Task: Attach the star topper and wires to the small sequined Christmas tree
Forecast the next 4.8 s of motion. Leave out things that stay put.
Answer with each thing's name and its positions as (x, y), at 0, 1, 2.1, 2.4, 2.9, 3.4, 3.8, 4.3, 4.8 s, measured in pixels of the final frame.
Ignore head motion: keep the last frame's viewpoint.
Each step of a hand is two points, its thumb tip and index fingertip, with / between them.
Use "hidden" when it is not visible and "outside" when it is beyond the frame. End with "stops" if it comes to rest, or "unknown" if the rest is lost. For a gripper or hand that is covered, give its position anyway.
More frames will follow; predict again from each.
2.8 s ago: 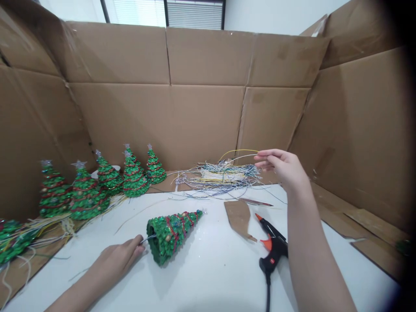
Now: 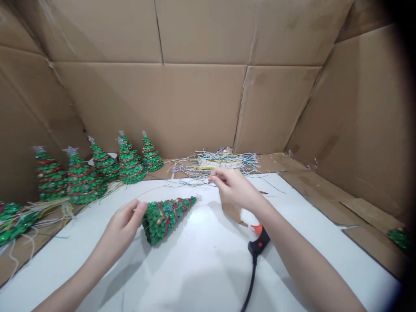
small green sequined Christmas tree: (165, 218) (150, 213) (156, 219) (156, 220) (158, 222) (160, 223) stops
yellow and white wire pair: (212, 181) (212, 176) (190, 209) (197, 208) (194, 216) (198, 215) (228, 236) (222, 240) (224, 239)
left hand: (149, 203)/(139, 221) (139, 217)/(139, 214) (146, 222)/(148, 222) (146, 224)/(147, 223) (151, 224)/(150, 225) (153, 226)/(153, 226) stops
right hand: (212, 178)/(211, 185) (216, 177)/(212, 181) (194, 207)/(189, 212) (193, 208)/(189, 212) (192, 216)/(187, 222) (193, 216)/(190, 223) (188, 218)/(186, 227) (191, 216)/(188, 223) (186, 216)/(181, 226)

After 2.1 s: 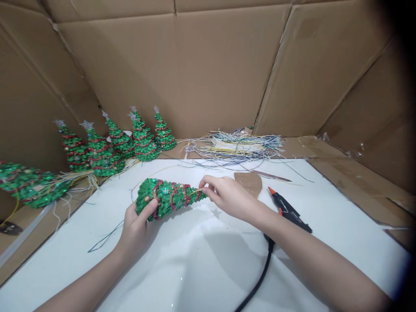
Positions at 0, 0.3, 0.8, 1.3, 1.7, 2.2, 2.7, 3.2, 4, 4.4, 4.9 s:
small green sequined Christmas tree: (168, 197) (169, 198) (170, 200) (172, 201) (172, 201) (172, 201) (173, 202) (173, 201) (171, 202) stops
yellow and white wire pair: (203, 190) (211, 189) (206, 197) (210, 197) (243, 221) (236, 223) (238, 223) (242, 224) (240, 231) (242, 237) (239, 238)
left hand: (158, 199)/(160, 198) (159, 201)/(160, 199) (163, 201)/(163, 202) (165, 203)/(165, 202) (166, 203)/(166, 204) (166, 203)/(166, 204) (167, 202)/(168, 203) (167, 203)/(167, 205) (168, 203)/(169, 204) (163, 199)/(170, 197) (165, 201)/(171, 202)
right hand: (207, 188)/(202, 193) (207, 189)/(202, 193) (205, 197)/(199, 202) (206, 197)/(202, 203) (201, 199)/(199, 207) (204, 197)/(200, 203) (198, 197)/(193, 206) (201, 194)/(191, 199) (203, 192)/(199, 195) (199, 195)/(197, 198) (202, 201)/(198, 202)

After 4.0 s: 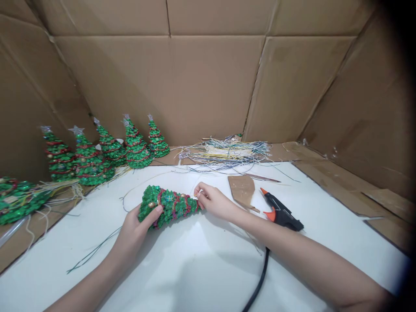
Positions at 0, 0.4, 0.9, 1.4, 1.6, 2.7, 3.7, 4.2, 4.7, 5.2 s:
yellow and white wire pair: (238, 232) (239, 239) (237, 240) (203, 208) (203, 207) (201, 202) stops
left hand: (164, 207)/(164, 209) (158, 203)/(165, 203) (161, 205)/(166, 207) (163, 206)/(164, 214) (164, 207)/(166, 213) (167, 209)/(171, 211) (166, 211)/(170, 215) (167, 211)/(171, 212) (167, 213)/(166, 224) (167, 214)/(167, 216)
right hand: (199, 196)/(195, 198) (195, 199)/(193, 202) (198, 204)/(194, 206) (199, 207)/(194, 209) (198, 205)/(194, 207) (196, 204)/(198, 206) (202, 203)/(198, 205) stops

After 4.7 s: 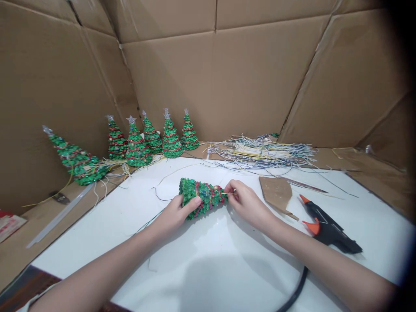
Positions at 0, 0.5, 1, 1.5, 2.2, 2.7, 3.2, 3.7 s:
left hand: (200, 197)/(195, 207) (199, 197)/(196, 201) (201, 201)/(203, 200) (201, 198)/(202, 199) (204, 200)/(206, 196) (204, 201)/(206, 196) (203, 199)/(201, 198) (179, 180)/(196, 187)

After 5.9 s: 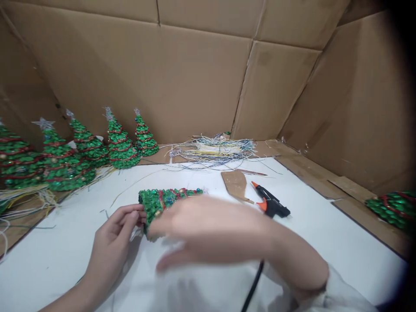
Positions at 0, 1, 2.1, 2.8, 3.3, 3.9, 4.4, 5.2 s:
yellow and white wire pair: hidden (139, 215) (136, 220) (125, 216) (122, 222) (126, 220) (133, 225) (133, 237)
left hand: (142, 210)/(142, 209) (133, 206)/(140, 202) (129, 206)/(141, 206) (146, 209)/(146, 207) (143, 213)/(145, 213) (142, 214)/(145, 214) (149, 220)/(146, 196) (155, 227)/(147, 196)
right hand: (168, 249)/(174, 233) (200, 193)/(201, 201) (200, 193)/(201, 198) (196, 193)/(197, 198) (195, 193)/(196, 197) (196, 193)/(194, 197) stops

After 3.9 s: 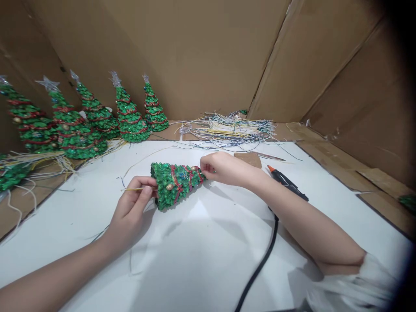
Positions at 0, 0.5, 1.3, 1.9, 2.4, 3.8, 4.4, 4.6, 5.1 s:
yellow and white wire pair: (137, 190) (144, 195) (145, 207) (142, 209) (140, 208) (136, 210) (136, 207) (136, 209) (134, 212)
black and orange hot glue gun: (287, 183) (287, 183) (287, 183) (287, 183) (287, 183) (283, 183) (302, 174) (315, 153) (285, 156)
left hand: (153, 186)/(156, 186) (160, 193)/(157, 169) (167, 200)/(158, 169) (165, 196)/(154, 168) (163, 197)/(152, 167) (163, 194)/(151, 167) (161, 192)/(152, 166) (161, 191)/(150, 167) (157, 188)/(150, 170)
right hand: (208, 171)/(206, 175) (209, 173)/(206, 175) (207, 172)/(204, 176) (203, 175)/(203, 178) (203, 175)/(198, 171) (273, 193)/(272, 199) (298, 179)/(293, 185) (298, 169)/(305, 171) (280, 170)/(287, 170)

